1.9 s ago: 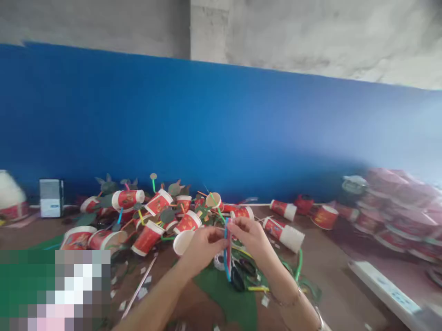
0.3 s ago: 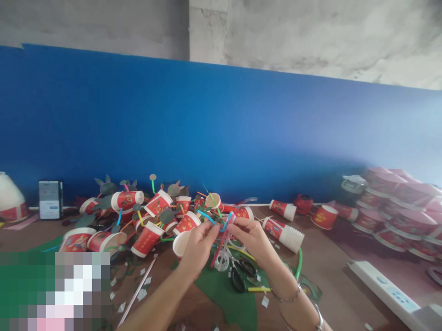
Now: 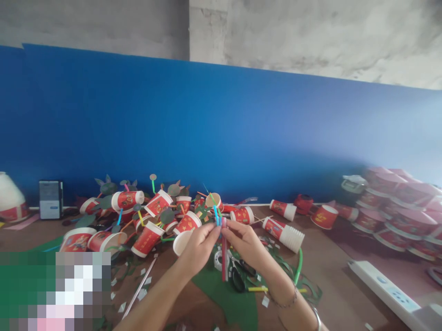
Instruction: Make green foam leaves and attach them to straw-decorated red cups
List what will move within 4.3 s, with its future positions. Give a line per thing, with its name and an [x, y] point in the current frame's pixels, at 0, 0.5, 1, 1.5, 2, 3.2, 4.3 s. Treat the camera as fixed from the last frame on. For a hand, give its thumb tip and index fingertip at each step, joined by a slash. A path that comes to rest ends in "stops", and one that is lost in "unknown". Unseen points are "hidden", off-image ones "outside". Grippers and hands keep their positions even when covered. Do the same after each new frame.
bundle of blue, pink and white straws: [223, 239] [215, 235] [215, 238] [216, 237] [215, 237] [209, 233] [205, 225]
black-handled scissors: [238, 272] [238, 272] [238, 272] [238, 272] [238, 272] [239, 274] [241, 243]
left hand: [224, 226]/[228, 234] [216, 219]/[220, 222] [217, 220]/[220, 223] [218, 218]/[222, 221] [217, 219]/[222, 221] [216, 221]/[214, 219] [217, 223]/[210, 222]
right hand: [221, 229]/[216, 233] [223, 248]/[219, 232] [239, 218]/[237, 220] [230, 217]/[222, 222] [229, 218]/[222, 226] [245, 278]/[234, 256] [241, 245]/[234, 237]

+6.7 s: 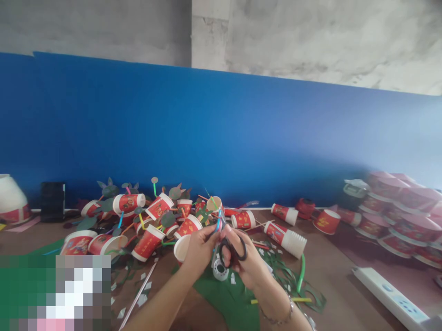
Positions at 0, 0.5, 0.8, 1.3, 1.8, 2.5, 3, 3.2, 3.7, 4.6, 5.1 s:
bundle of blue, pink and white straws: [218, 229] [214, 230] [211, 227] [216, 228] [222, 235] [225, 239] [228, 245] [231, 243] [233, 240] [227, 242] [225, 235]
black-handled scissors: [229, 243] [239, 255] [246, 280] [241, 279] stops
left hand: [225, 234]/[228, 237] [220, 228]/[219, 230] [218, 225]/[215, 233] [221, 227]/[218, 234] [230, 235]/[227, 241] [230, 237]/[227, 242] [232, 237]/[230, 243] [232, 239]/[231, 245] [233, 239]/[231, 243] [235, 248]/[234, 247] [232, 235]/[231, 245]
right hand: [228, 225]/[223, 240] [239, 265]/[242, 254] [241, 294]/[248, 288] [229, 255]/[237, 260] [226, 231]/[230, 239] [228, 230]/[233, 237] [235, 234]/[237, 237] [235, 235]/[235, 233] [238, 238]/[234, 230] [236, 226]/[238, 224] [233, 227]/[237, 230]

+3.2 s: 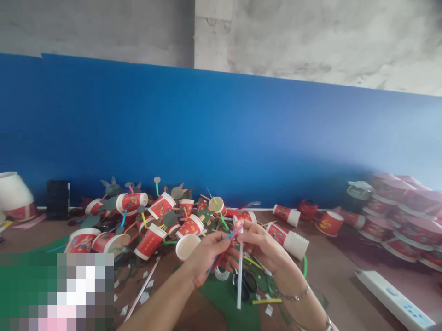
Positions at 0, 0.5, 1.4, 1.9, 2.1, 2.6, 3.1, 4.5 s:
bundle of blue, pink and white straws: [233, 243] [235, 240] [229, 242] [227, 235] [229, 236] [229, 257] [228, 230] [235, 244]
left hand: [234, 239]/[233, 245] [235, 239]/[233, 243] [237, 248]/[235, 247] [234, 235]/[232, 245] [234, 237]/[232, 249] [225, 261]/[217, 280] [229, 236]/[228, 248] [243, 249]/[244, 250]
right hand: [236, 235]/[237, 233] [240, 238]/[236, 230] [238, 226]/[240, 224] [235, 227]/[239, 230] [240, 228]/[244, 235] [251, 256]/[250, 256] [242, 222]/[243, 232] [238, 221]/[234, 227]

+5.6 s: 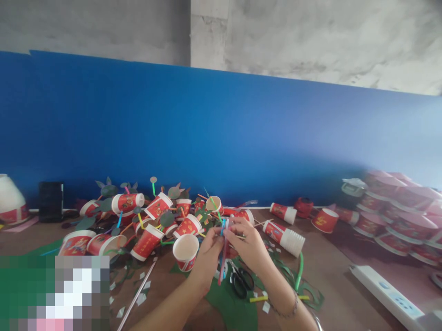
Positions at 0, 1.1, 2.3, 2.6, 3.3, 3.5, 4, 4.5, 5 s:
bundle of blue, pink and white straws: [224, 248] [229, 253] [226, 250] [226, 253] [230, 263] [229, 260] [226, 259] stops
left hand: [227, 233]/[227, 233] [234, 241]/[232, 237] [232, 237]/[232, 242] [233, 238]/[235, 241] [237, 242]/[239, 243] [237, 239]/[238, 239] [235, 237]/[238, 235] [233, 236]/[234, 238] [238, 240]/[239, 244]
right hand: [226, 230]/[226, 240] [228, 227]/[233, 237] [235, 229]/[228, 217] [236, 231]/[225, 222] [236, 233]/[224, 231] [235, 233]/[224, 227] [232, 235]/[228, 224] [232, 224]/[229, 221] [225, 234]/[228, 237]

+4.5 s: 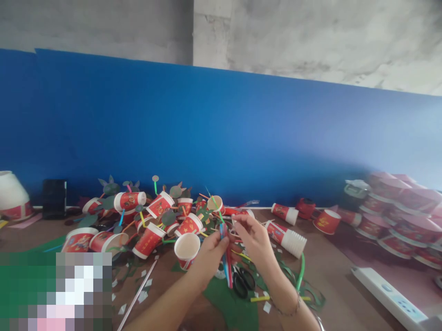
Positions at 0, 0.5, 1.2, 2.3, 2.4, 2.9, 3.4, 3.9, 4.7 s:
bundle of blue, pink and white straws: [227, 256] [227, 258] [228, 263] [225, 259] [225, 259] [224, 259] [227, 247] [228, 243] [225, 245]
left hand: [234, 235]/[235, 238] [239, 240]/[240, 244] [241, 245]/[242, 249] [236, 240]/[239, 246] [236, 240]/[239, 248] [239, 243]/[238, 250] [238, 245]/[235, 250] [233, 238]/[236, 243] [236, 238]/[235, 245]
right hand: [234, 223]/[231, 221] [227, 234]/[230, 237] [227, 235]/[235, 240] [232, 222]/[222, 224] [231, 225]/[221, 228] [224, 230]/[223, 241] [229, 224]/[227, 232] [234, 224]/[232, 228] [226, 226]/[225, 230]

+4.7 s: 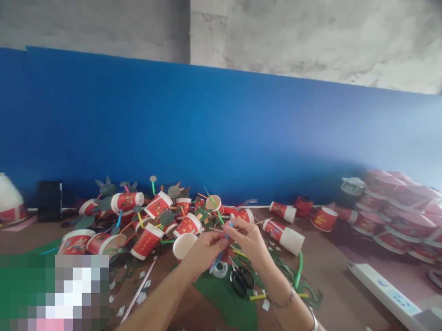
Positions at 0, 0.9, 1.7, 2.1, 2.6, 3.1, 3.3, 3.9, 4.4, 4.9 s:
bundle of blue, pink and white straws: [224, 245] hidden [208, 228] stops
white tape roll: [220, 268] [220, 231] [221, 229] [221, 229] [222, 228] [222, 230] [223, 230] [225, 235] stops
right hand: [225, 225]/[223, 229] [221, 237]/[221, 238] [221, 233]/[222, 243] [228, 233]/[222, 238] [226, 231]/[225, 243] [226, 235]/[225, 245] [230, 235]/[225, 241] [226, 233]/[228, 251] [229, 236]/[224, 242] [228, 237]/[226, 249]

